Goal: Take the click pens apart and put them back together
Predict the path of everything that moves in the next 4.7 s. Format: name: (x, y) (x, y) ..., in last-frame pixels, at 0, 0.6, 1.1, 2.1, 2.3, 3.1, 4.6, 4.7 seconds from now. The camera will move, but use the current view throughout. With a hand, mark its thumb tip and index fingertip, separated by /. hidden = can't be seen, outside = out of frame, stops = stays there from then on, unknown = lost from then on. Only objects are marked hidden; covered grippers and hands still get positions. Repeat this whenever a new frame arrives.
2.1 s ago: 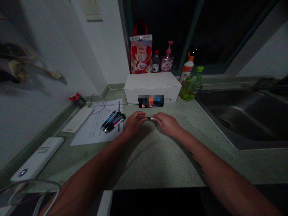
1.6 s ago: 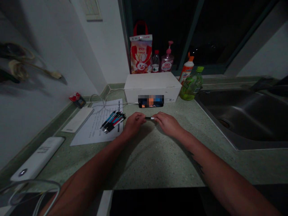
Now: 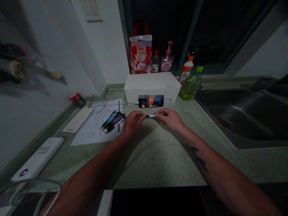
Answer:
white and black click pen: (152, 116) (158, 117) (158, 116) (171, 110) (171, 109) (171, 108) (173, 110) (172, 110)
left hand: (143, 117)/(144, 117) (151, 126)/(151, 127) (151, 127)/(152, 128) (143, 121)/(145, 119) (133, 118)/(134, 117) (122, 119)/(123, 119) (144, 126)/(147, 124) (145, 127)/(147, 124)
right hand: (155, 115)/(155, 115) (155, 111)/(157, 103) (156, 111)/(157, 102) (172, 113)/(174, 110) (172, 113)/(173, 110) (161, 115)/(161, 112) (174, 115)/(177, 116) (174, 115)/(178, 115)

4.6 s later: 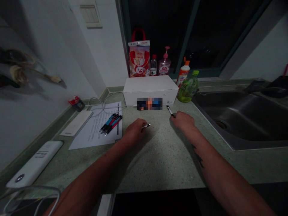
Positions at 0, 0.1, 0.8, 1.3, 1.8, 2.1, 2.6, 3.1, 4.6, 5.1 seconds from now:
white and black click pen (barrel): (146, 126) (147, 126) (149, 125) (150, 122) (152, 122) (153, 122) (152, 123) (152, 124) (154, 119) (150, 124)
left hand: (143, 129)/(146, 126) (143, 129)/(146, 126) (147, 127)/(146, 125) (143, 123)/(145, 123) (145, 124)/(146, 124) (144, 122)/(144, 126) (147, 126)/(148, 124) (146, 125)/(148, 126) (141, 124)/(144, 122) (146, 127)/(148, 126)
right hand: (172, 117)/(175, 118) (172, 117)/(176, 117) (150, 126)/(148, 124) (154, 122)/(152, 125) (153, 123)/(150, 124) (153, 123)/(150, 123) (152, 125)/(149, 125) (150, 125)/(148, 124) (156, 118)/(154, 118) (151, 124)/(148, 124)

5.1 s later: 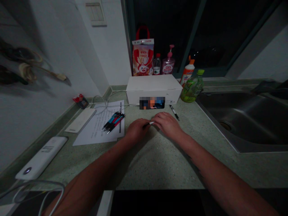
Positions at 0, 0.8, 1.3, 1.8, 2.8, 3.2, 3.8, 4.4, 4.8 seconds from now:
thin pen ink refill: (152, 122) (155, 126) (154, 128) (154, 128) (154, 128) (154, 128) (154, 128) (152, 126) (151, 124)
left hand: (148, 126)/(151, 125) (148, 128)/(149, 126) (148, 125)/(151, 124) (146, 134)/(146, 134) (145, 125)/(146, 126) (146, 124)/(147, 125) (148, 130)/(146, 128) (146, 125)/(148, 125) (144, 122)/(145, 122)
right hand: (153, 123)/(150, 123) (156, 119)/(154, 118) (153, 121)/(150, 121) (155, 121)/(153, 120) (155, 123)/(154, 123) (154, 122)/(152, 121) (155, 122)/(153, 122) (153, 126)/(152, 127) (158, 123)/(156, 124)

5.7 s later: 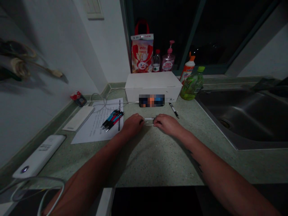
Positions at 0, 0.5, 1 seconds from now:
black pen grip section: (145, 122) (148, 120) (150, 117)
left hand: (142, 122)/(142, 124) (150, 123)/(147, 118) (144, 119)/(146, 118)
right hand: (155, 125)/(154, 126) (151, 122)/(146, 121) (153, 116)/(153, 121)

